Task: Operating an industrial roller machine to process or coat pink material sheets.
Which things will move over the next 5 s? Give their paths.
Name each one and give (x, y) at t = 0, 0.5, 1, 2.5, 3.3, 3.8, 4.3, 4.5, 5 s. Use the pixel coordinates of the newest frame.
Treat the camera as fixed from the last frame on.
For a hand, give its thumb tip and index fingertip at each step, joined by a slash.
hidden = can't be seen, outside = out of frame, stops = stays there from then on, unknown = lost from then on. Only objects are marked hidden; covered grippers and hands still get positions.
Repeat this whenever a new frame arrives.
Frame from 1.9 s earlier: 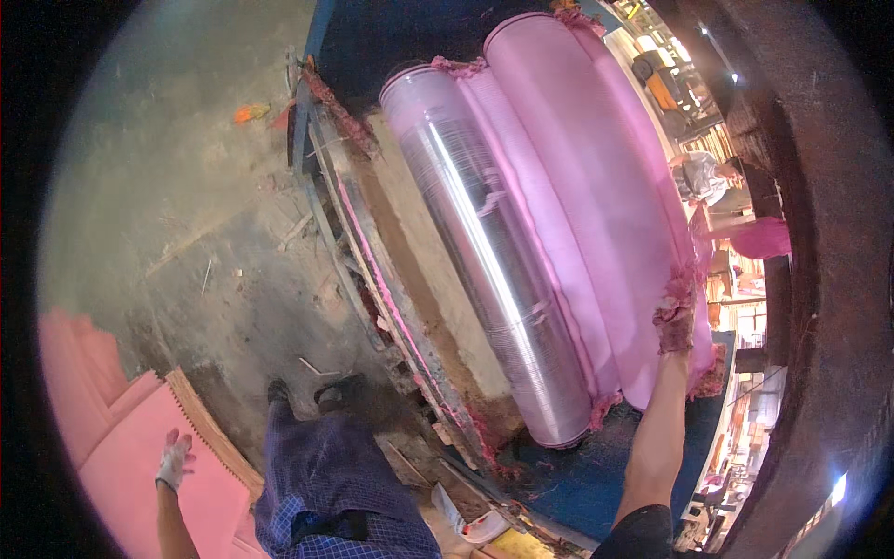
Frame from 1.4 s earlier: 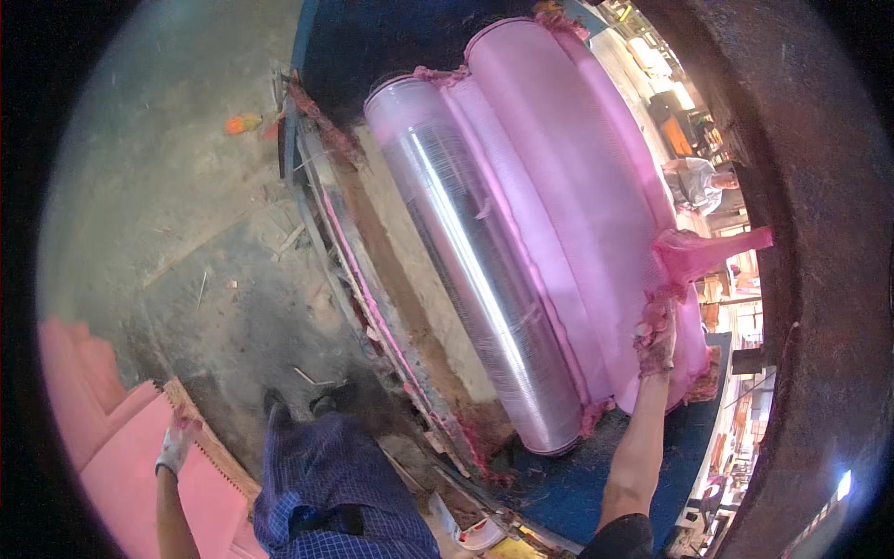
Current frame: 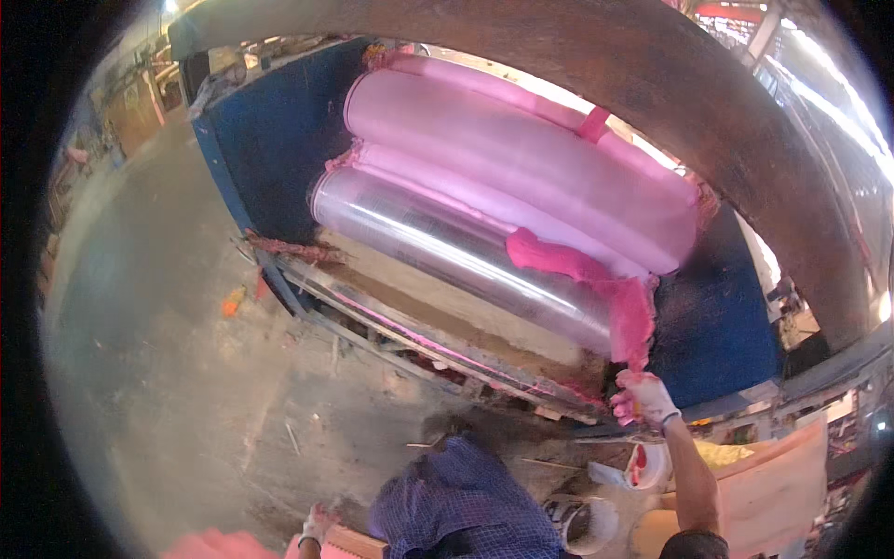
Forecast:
pink glue-covered scraper: (631, 319) (718, 181) (651, 172) (615, 317) (531, 237) (661, 211) (664, 223) (665, 234) (512, 119)
left hand: (323, 508)/(324, 506) (388, 493)/(371, 481) (443, 546)/(422, 527) (366, 464)/(355, 459) (353, 486)/(330, 480) (367, 448)/(350, 434) (348, 479)/(329, 467) (356, 471)/(339, 464) (356, 430)/(337, 422)
right hand: (622, 381)/(617, 387) (722, 231)/(718, 242) (668, 185)/(659, 185) (644, 376)/(642, 383) (524, 302)/(520, 309) (668, 273)/(668, 293) (658, 260)/(655, 268) (651, 271)/(639, 273) (535, 191)/(532, 187)

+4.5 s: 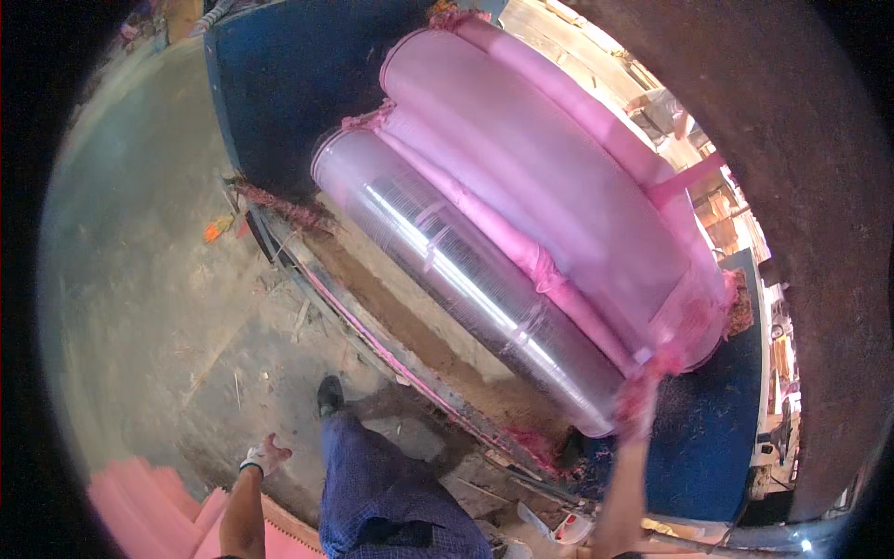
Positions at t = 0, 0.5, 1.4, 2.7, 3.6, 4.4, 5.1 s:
pink glue-covered scraper: (684, 340) (572, 146) (469, 38) (621, 411) (601, 183) hidden hidden
left hand: (281, 458)/(265, 443) (288, 422)/(272, 404) (242, 412)/(229, 403) (317, 459)/(302, 435) (262, 510)/(260, 506) (245, 295)/(251, 133) unknown
right hand: (654, 373)/(640, 370) (568, 249)/(565, 239) (492, 51)/(483, 56) (602, 466)/(594, 476) (575, 283)/(575, 274) (511, 325)/(486, 341) (796, 149)/(790, 152)

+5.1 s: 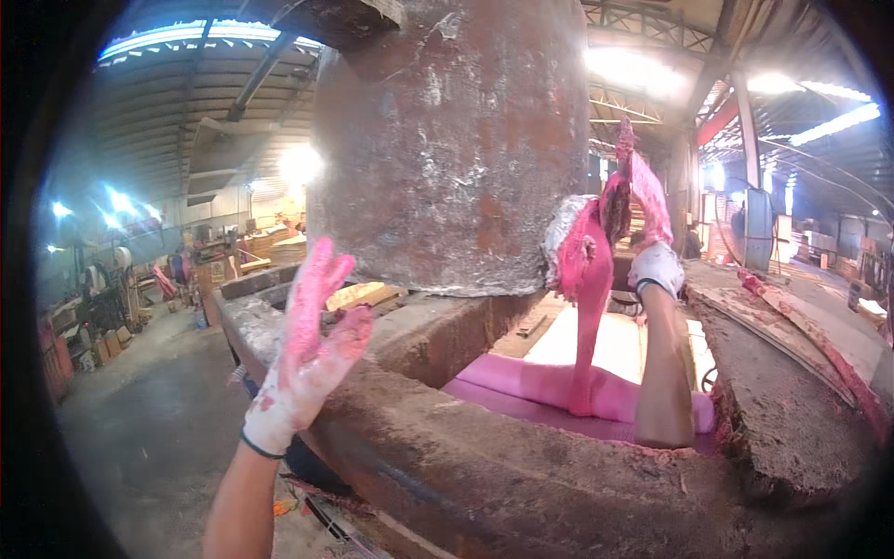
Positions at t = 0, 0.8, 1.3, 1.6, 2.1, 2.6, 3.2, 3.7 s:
left hand: (364, 324)/(322, 239) outside unknown
right hand: (644, 257)/(646, 262) outside outside unknown

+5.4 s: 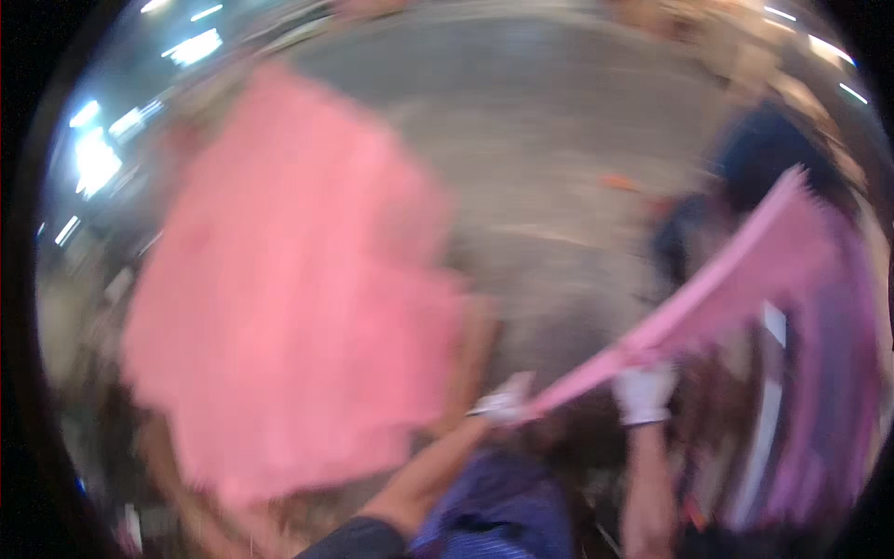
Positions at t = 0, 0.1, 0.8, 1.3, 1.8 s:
pink serrated sheet: (712, 300) (654, 257) (253, 292) stops
pink serrated sheet: hidden hidden (643, 298) (616, 347) (467, 199)
left hand: (545, 411)/(526, 386) (520, 404)/(513, 385) (423, 411)/(418, 407) (576, 425)/(569, 401) (369, 377)/(376, 367)
right hand: (636, 364)/(639, 366) (546, 312)/(548, 320) (614, 397)/(614, 381) (704, 438)/(690, 429) (393, 307)/(390, 282)

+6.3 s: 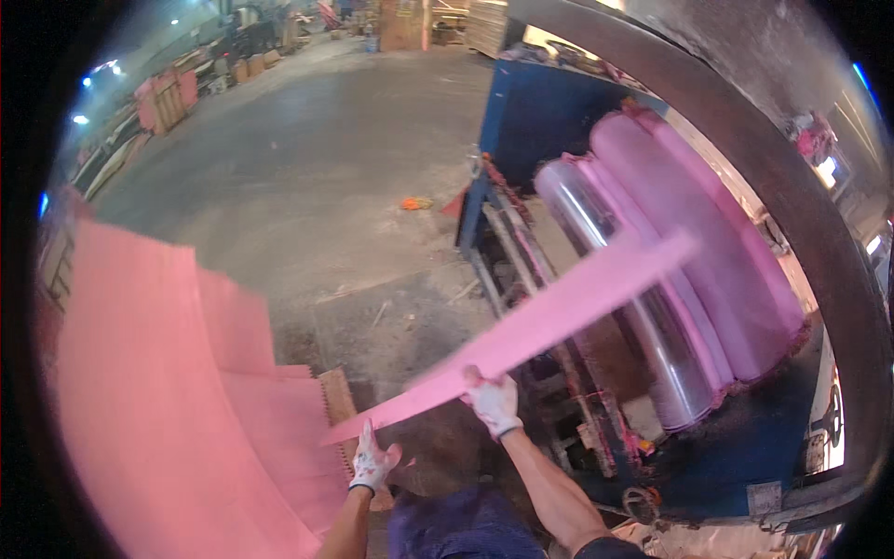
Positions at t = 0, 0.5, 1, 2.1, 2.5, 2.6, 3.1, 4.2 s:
pink glue-covered scraper: hidden hidden hidden (672, 375) (811, 306) (801, 297) (749, 253) (692, 412)
pink serrated sheet: (524, 333) (122, 425) (240, 444) stops
left hand: (391, 454)/(363, 429) (286, 548)/(286, 548) (350, 503)/(347, 511) (378, 410)/(369, 399) (382, 424)/(374, 411) (390, 427)/(382, 420) (422, 450)/(413, 445) (317, 447)/(309, 440)
right hand: (468, 377)/(467, 376) (243, 538)/(229, 526) (569, 438)/(575, 421) (665, 396)/(648, 399) (800, 338)/(803, 342) (794, 328)/(798, 317) (766, 262)/(751, 256) (634, 443)/(646, 444)

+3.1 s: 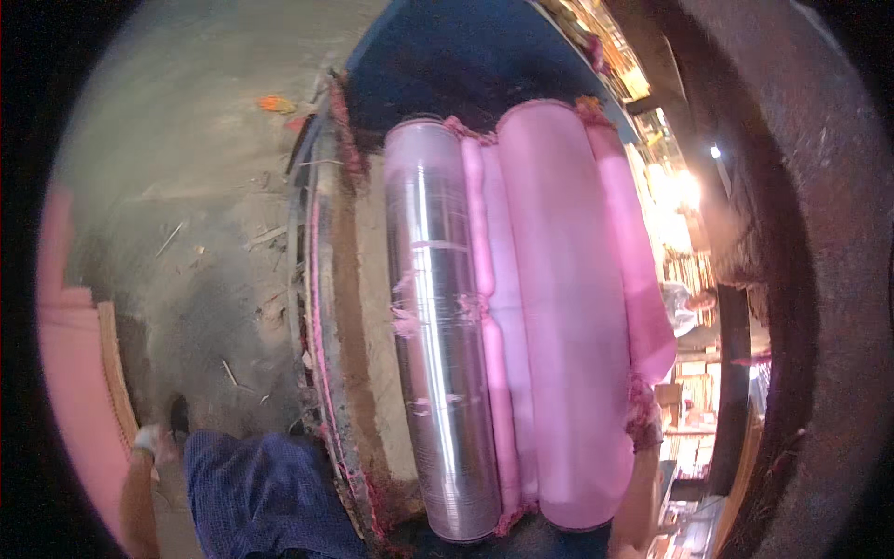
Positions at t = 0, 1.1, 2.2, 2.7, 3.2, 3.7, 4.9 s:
pink glue-covered scraper: (645, 377) (490, 511) (496, 436) (476, 296) (657, 358) (609, 420) hidden
left hand: (172, 455)/(166, 443) (85, 422)/(80, 406) (151, 445)/(142, 422) (146, 409)/(142, 385) (205, 191)/(203, 177) (173, 325)/(175, 303) unknown
right hand: (660, 400)/(646, 383) (411, 519)/(425, 522) (434, 430)/(429, 427) (449, 336)/(440, 323) (595, 404)/(600, 405) (573, 463)/(571, 451) unknown

